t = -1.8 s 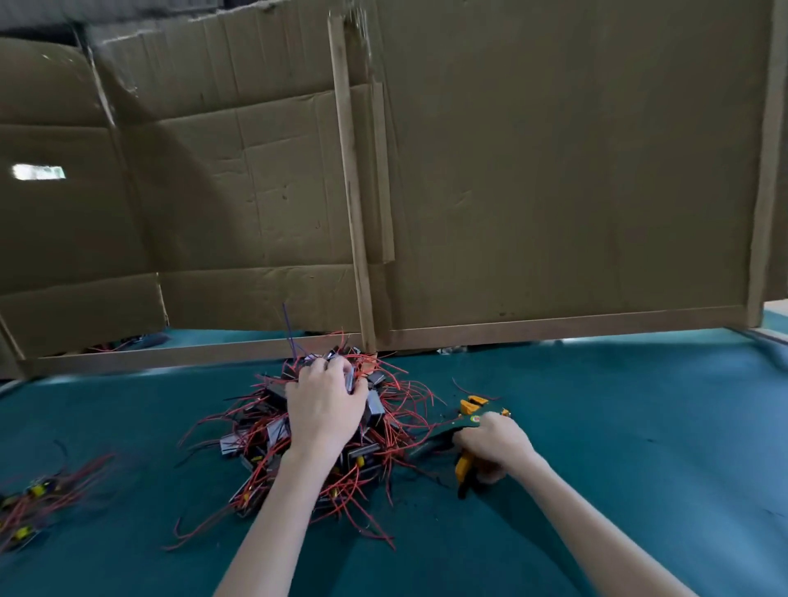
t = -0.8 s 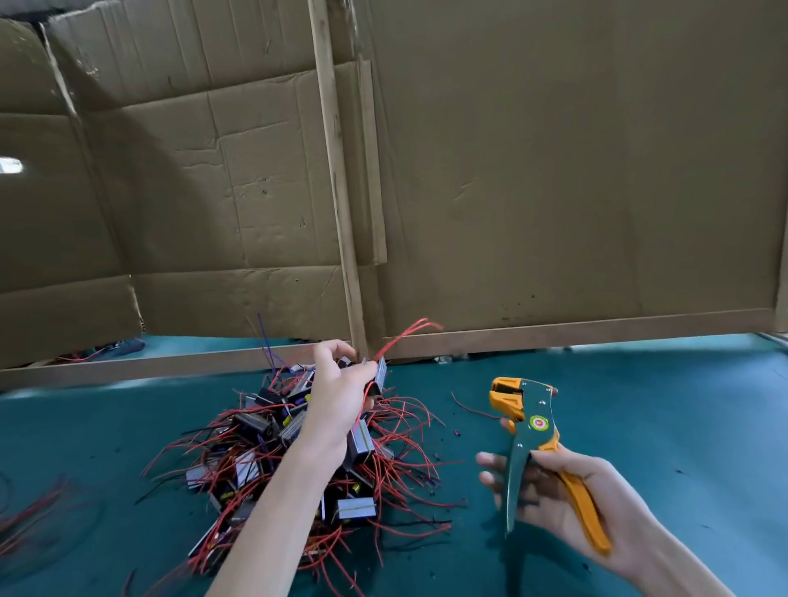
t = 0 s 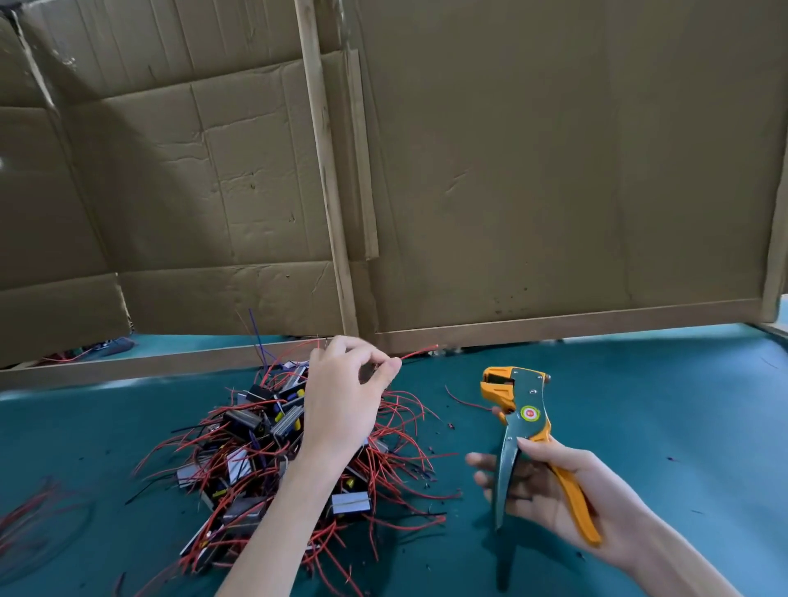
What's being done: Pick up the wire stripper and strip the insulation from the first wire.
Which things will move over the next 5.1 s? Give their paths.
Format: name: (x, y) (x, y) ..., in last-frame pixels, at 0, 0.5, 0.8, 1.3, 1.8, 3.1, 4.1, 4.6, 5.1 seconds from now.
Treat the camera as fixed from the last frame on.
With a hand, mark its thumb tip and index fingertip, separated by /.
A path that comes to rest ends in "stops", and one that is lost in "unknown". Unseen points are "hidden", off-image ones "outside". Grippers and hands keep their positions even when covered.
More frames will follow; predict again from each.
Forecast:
green and orange wire stripper: (529, 425) (524, 432) (529, 438) (523, 448) (521, 453) (529, 455) (520, 448) (526, 445) (532, 441)
grey module with wire leads: hidden hidden hidden hidden hidden (422, 432) (403, 444) (494, 440) (609, 433)
left hand: (394, 358)/(392, 370) (424, 372)/(432, 382) (428, 374)/(445, 369) (449, 389)/(453, 396) (449, 396)/(453, 405) (457, 397)/(460, 400) (440, 404)/(440, 409) (621, 359)/(629, 358) (528, 403)/(571, 402)
right hand: (515, 453)/(485, 422) (496, 473)/(473, 432) (492, 512)/(475, 482) (489, 525)/(473, 492) (475, 531)/(475, 503) (483, 518)/(479, 496) (474, 515)/(471, 498) unknown

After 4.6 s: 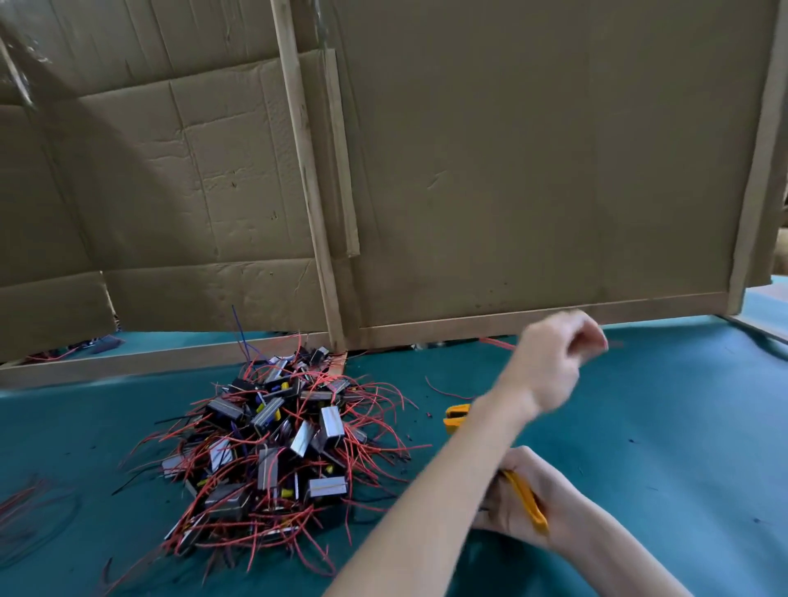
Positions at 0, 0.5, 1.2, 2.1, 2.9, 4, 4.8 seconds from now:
green and orange wire stripper: (493, 430) (504, 429) (544, 404) (493, 422) (485, 443) (492, 443) (479, 437)
grey module with wire leads: (445, 419) (553, 414) stops
grey module with wire leads: (331, 422) (331, 422) (351, 408) (377, 407) hidden hidden hidden
left hand: (580, 347)/(587, 346) (490, 389)/(530, 388) (352, 419)/(348, 398) (403, 365)/(406, 363) (420, 400)/(423, 400) (417, 388)/(435, 388) (398, 382)/(407, 396)

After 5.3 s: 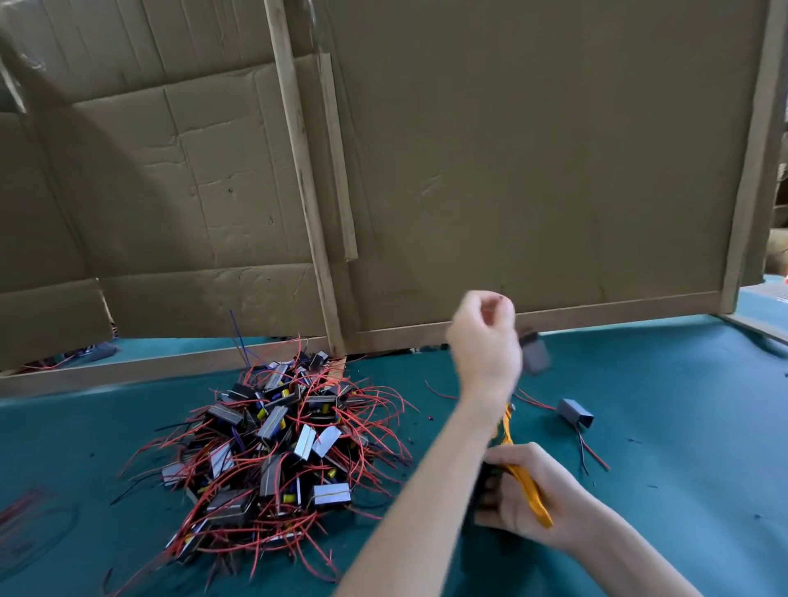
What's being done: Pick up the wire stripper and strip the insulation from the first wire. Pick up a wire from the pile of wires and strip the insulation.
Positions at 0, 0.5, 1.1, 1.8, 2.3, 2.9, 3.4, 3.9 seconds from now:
green and orange wire stripper: (506, 437) (521, 423) (601, 394) (569, 390) (562, 395) (554, 397) (510, 413) (499, 422)
grey module with wire leads: (533, 353) (529, 397) stops
grey module with wire leads: hidden hidden hidden (333, 336) (429, 452) (425, 457) (399, 426) (378, 426)
left hand: (500, 303)/(506, 305) (493, 358)/(500, 337) (274, 393)/(287, 382) (335, 319)/(314, 316) (421, 425)/(431, 430) (442, 448)/(450, 447) (422, 365)/(417, 364) (423, 369)/(425, 368)
right hand: (472, 468)/(460, 477) (494, 447)/(482, 446) (568, 404)/(563, 398) (536, 406)/(532, 400) (533, 412)/(525, 405) (525, 415)/(517, 410) (487, 434)/(460, 426) (475, 441)/(450, 439)

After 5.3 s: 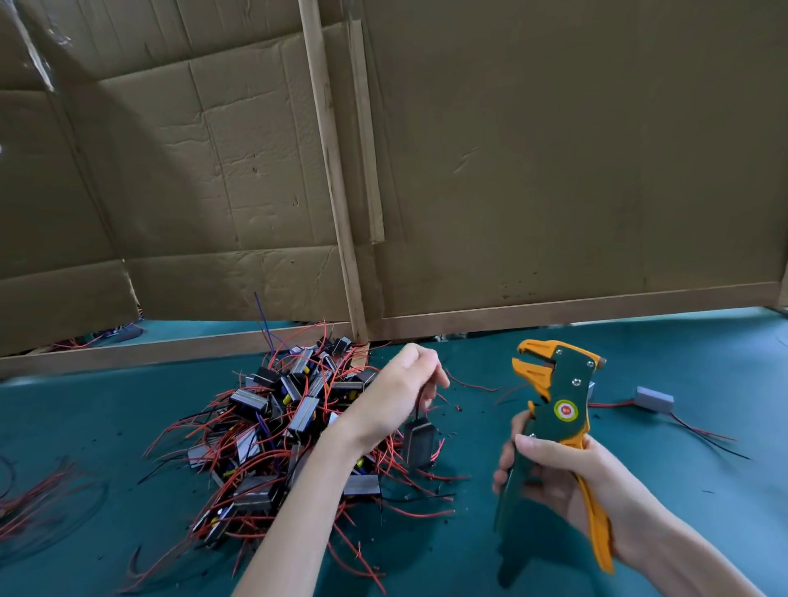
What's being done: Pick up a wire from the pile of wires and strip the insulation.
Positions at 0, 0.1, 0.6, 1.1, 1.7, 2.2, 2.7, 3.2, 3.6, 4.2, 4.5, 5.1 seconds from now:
green and orange wire stripper: (565, 418) (563, 420) (566, 415) (579, 408) (531, 448) (518, 464) (523, 466) (533, 437) (542, 444) (520, 441) (529, 435) (538, 434)
grey module with wire leads: (419, 443) (419, 458) (440, 461) (462, 464) (424, 458) (418, 473) (415, 476) (448, 382) (615, 385) (623, 398) stops
grey module with wire leads: hidden hidden hidden hidden hidden hidden hidden hidden hidden hidden (370, 379) (396, 386)
left hand: (429, 354)/(435, 377) (453, 359)/(446, 388) (472, 423)/(485, 405) (495, 420)/(499, 416) (439, 393)/(441, 398) (442, 405)/(443, 409) (448, 408)/(450, 420) (461, 309)/(470, 320) (569, 377)/(597, 376) (372, 408)/(389, 407) (386, 342)/(387, 340) (353, 337)/(330, 345)
right hand: (511, 449)/(509, 444) (510, 457)/(506, 445) (525, 453)/(487, 404) (532, 442)/(502, 411) (487, 503)/(487, 498) (475, 527)/(477, 519) (458, 517)/(495, 533) (498, 477)/(496, 477) (506, 477)/(485, 472) (492, 485)/(484, 478) (499, 475)/(494, 470) (505, 470)/(500, 466)

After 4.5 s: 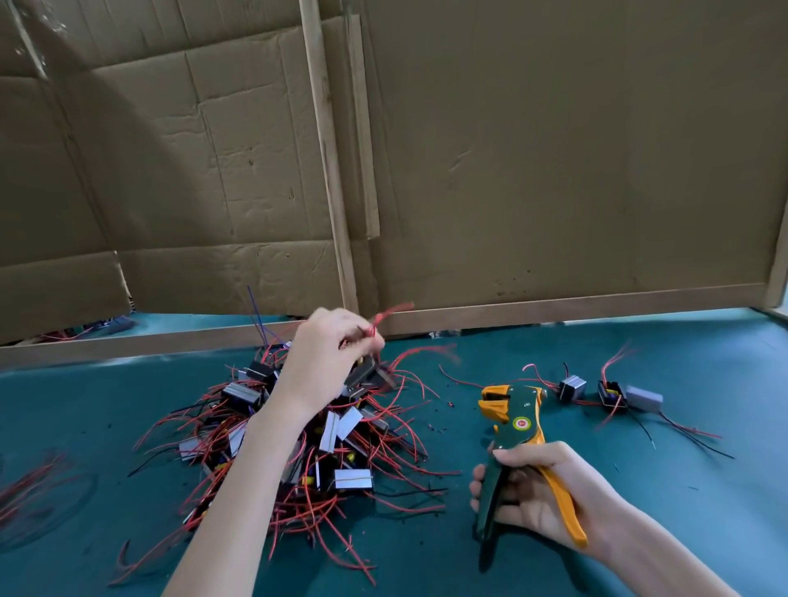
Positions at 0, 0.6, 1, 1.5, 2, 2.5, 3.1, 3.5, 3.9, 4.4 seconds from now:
green and orange wire stripper: (521, 431) (529, 430) (536, 424) (565, 410) (566, 404) (535, 429) (535, 441) (542, 420) (553, 411) (545, 420)
grey module with wire leads: (364, 373) (390, 381) (409, 387) (458, 447) (455, 437) (426, 417) (415, 421) (452, 458) (445, 441) (436, 418)
left hand: (381, 337)/(381, 335) (348, 332)/(324, 340) (427, 325)/(442, 339) (451, 407)/(445, 362) (468, 400)/(465, 401) (466, 372)/(467, 381) (463, 383)/(461, 390) (468, 408)/(472, 417) (463, 382)/(481, 412) (460, 364)/(481, 379)
right hand: (490, 470)/(485, 465) (497, 465)/(491, 461) (505, 459)/(498, 454) (525, 434)/(520, 432) (533, 438)/(523, 433) (499, 490)/(488, 455) (484, 501)/(498, 482) (496, 465)/(495, 454) (512, 452)/(508, 445) (511, 472)/(497, 454)

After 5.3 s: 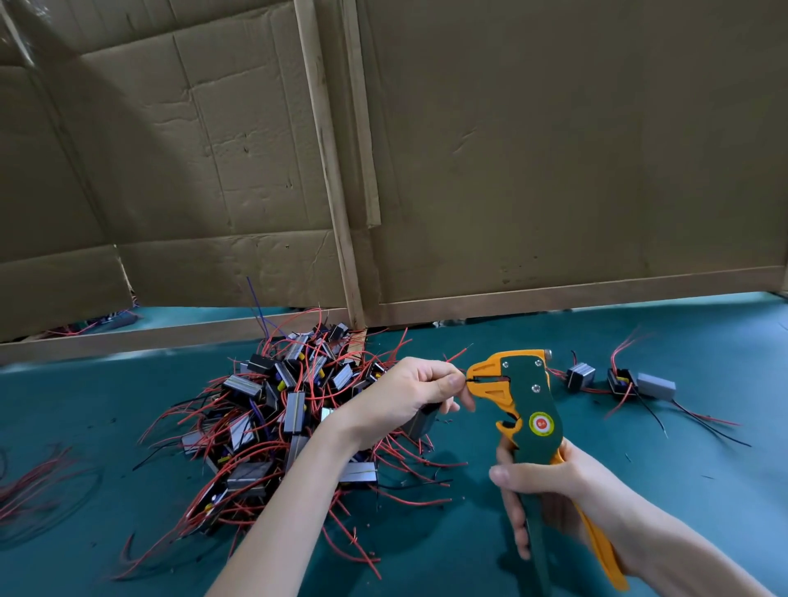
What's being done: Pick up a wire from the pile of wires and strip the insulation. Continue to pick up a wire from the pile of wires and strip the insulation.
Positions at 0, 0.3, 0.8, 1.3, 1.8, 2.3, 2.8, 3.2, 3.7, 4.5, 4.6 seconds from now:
green and orange wire stripper: (540, 432) (530, 423) (601, 383) (634, 384) (621, 387) (605, 390) (596, 393) (578, 399) (574, 401) (541, 424) (542, 424)
pile of modules with red wires: (293, 431) (293, 431) (293, 431) (293, 431) (291, 432) (208, 454) stops
grey module with wire leads: (421, 420) hidden hidden hidden hidden hidden hidden hidden (605, 381) stops
grey module with wire leads: (395, 377) (395, 377) (395, 377) (395, 377) (395, 377) (395, 377) (413, 402) (428, 420) (411, 431) hidden (451, 377)
left hand: (463, 374)/(470, 406) (458, 364)/(472, 391) (548, 308)/(562, 329) (538, 330)/(565, 323) (415, 403)/(397, 384) (339, 408)/(328, 390) (373, 375)/(375, 369) (415, 375)/(401, 401) (424, 450)/(435, 437) (454, 353)/(457, 362) (450, 354)/(453, 363)
right hand: (488, 493)/(504, 488) (486, 471)/(483, 464) (542, 403)/(541, 395) (566, 388)/(568, 382) (556, 394)/(562, 389) (547, 402)/(548, 397) (536, 408)/(543, 405) (524, 418)/(525, 413) (525, 427)/(517, 416) (498, 478)/(484, 458) (499, 476)/(483, 458)

